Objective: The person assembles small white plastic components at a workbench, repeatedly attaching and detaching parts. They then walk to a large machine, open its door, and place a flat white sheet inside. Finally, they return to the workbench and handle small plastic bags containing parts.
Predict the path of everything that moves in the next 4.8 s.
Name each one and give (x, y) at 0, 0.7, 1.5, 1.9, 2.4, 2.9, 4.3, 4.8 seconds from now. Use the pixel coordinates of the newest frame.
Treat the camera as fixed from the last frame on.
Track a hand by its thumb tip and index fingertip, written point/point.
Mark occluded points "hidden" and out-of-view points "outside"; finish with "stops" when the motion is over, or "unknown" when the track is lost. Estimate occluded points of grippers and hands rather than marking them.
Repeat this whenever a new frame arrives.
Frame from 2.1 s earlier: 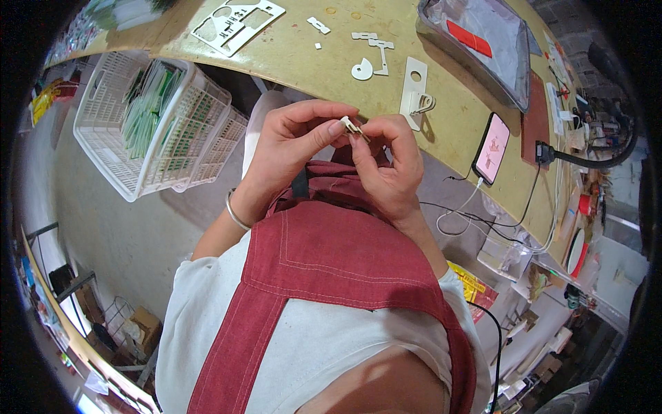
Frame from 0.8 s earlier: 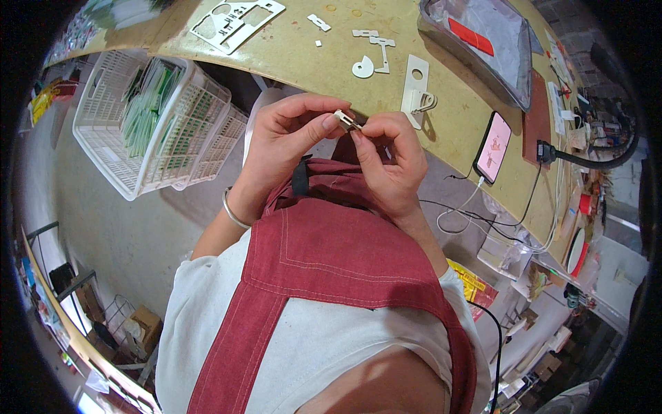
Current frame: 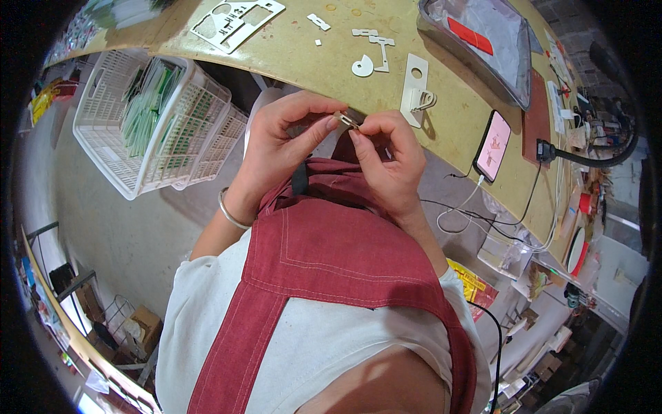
small white slotted assembly: (348, 121) (348, 127) (342, 133) (354, 133) (329, 115) (270, 140) (197, 147) (158, 26)
left hand: (333, 126)/(341, 109) (340, 132)/(344, 122) (335, 132)/(339, 126) (347, 135)/(350, 130) (318, 116)/(323, 112) (257, 140)/(261, 135) (196, 151)/(197, 150) (148, 26)/(153, 23)
right hand: (354, 136)/(364, 130) (350, 138)/(358, 133) (344, 145)/(352, 134) (357, 144)/(361, 133) (367, 147)/(371, 137) (362, 177)/(364, 170) unknown

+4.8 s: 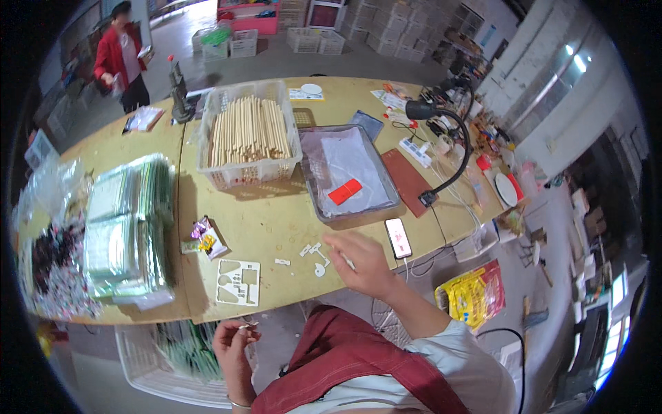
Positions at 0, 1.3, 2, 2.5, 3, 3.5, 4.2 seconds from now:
small white slotted assembly: (248, 326) outside hidden hidden hidden hidden hidden
left hand: (242, 328)/(242, 326) outside outside unknown
right hand: (330, 256)/(324, 238) outside outside unknown

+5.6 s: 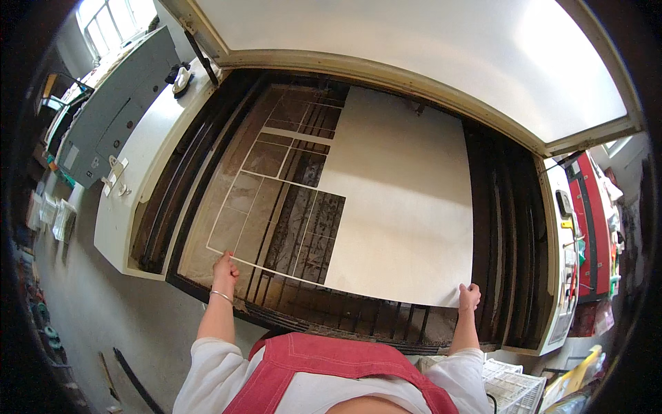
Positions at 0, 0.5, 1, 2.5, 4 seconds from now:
large white sheet with cutouts: (357, 197) (336, 197) (325, 202) (310, 214) (309, 215)
left hand: (224, 246)/(230, 249) (206, 235)/(212, 240) (195, 239)/(201, 244) (192, 264)/(198, 268) (204, 271)/(210, 274)
right hand: (462, 285)/(471, 284) (450, 294)/(460, 292) (446, 297)/(454, 298) (435, 307)/(442, 306) (435, 316)/(441, 316)

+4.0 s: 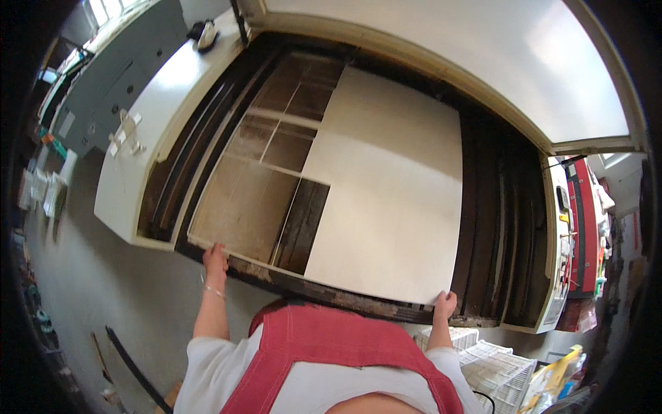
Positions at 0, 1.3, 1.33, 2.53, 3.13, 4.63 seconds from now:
large white sheet with cutouts: (341, 184) (338, 187) (337, 189) (336, 189) (335, 191) (153, 232)
left hand: (217, 242)/(224, 244) (216, 241)/(222, 245) (215, 243)/(220, 246) (217, 240)/(224, 244) (216, 239)/(221, 240) (102, 304)/(100, 295)
right hand: (443, 292)/(448, 293) (442, 292)/(448, 292) (442, 293)/(448, 292) (440, 296)/(446, 294) (440, 292)/(448, 288) (145, 280)/(146, 278)

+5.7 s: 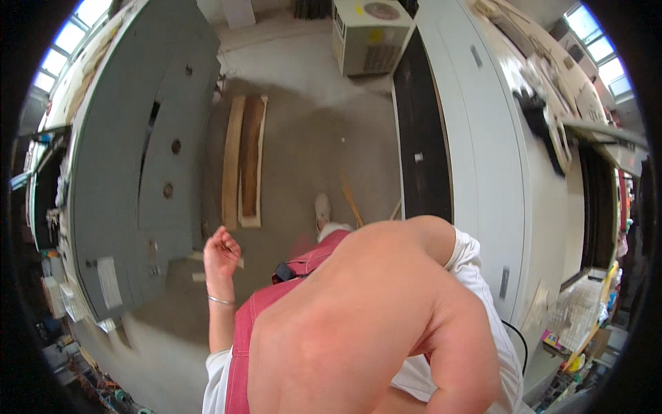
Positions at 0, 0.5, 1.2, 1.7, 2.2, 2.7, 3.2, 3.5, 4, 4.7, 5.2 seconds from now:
small white slotted assembly: hidden hidden hidden hidden (343, 40) (364, 152) (379, 314) hidden hidden hidden (531, 399)
left hand: (220, 236)/(222, 227) (205, 144)/(208, 140) (336, 6)/(337, 8) (332, 1)/(334, 3) (345, 39)/(347, 44) (344, 147)/(340, 153) (385, 316)/(380, 319) (406, 374)/(401, 374) (465, 387)/(462, 389) (516, 385)/(515, 387) (534, 397)/(532, 399)
right hand: outside outside (334, 61)/(339, 67) (307, 42)/(313, 50) (255, 86)/(257, 96) (241, 197)/(240, 203) (247, 277)/(242, 270) (273, 344)/(267, 339) (345, 407)/(343, 405) outside outside

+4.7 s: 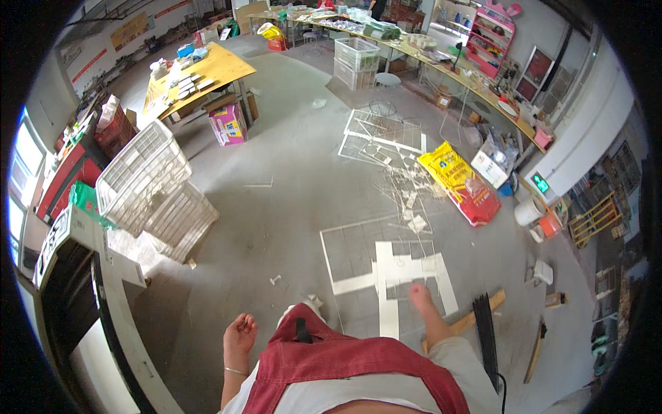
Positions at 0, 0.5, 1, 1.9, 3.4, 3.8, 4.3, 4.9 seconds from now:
small white slotted assembly: hidden (270, 148) (265, 91) (263, 49) hidden hidden hidden hidden
left hand: (240, 317)/(243, 316) (265, 145)/(269, 144) (259, 98)/(261, 98) (260, 48)/(261, 48) (238, 30)/(238, 30) (239, 26)/(240, 26) (228, 29)/(228, 29) (237, 21)/(237, 21)
right hand: (410, 293)/(409, 294) (393, 252)/(395, 257) (357, 131)/(359, 134) (328, 73)/(330, 75) (282, 39)/(283, 40) (276, 43)/(277, 44) (262, 22)/(263, 23) (260, 31)/(260, 32)

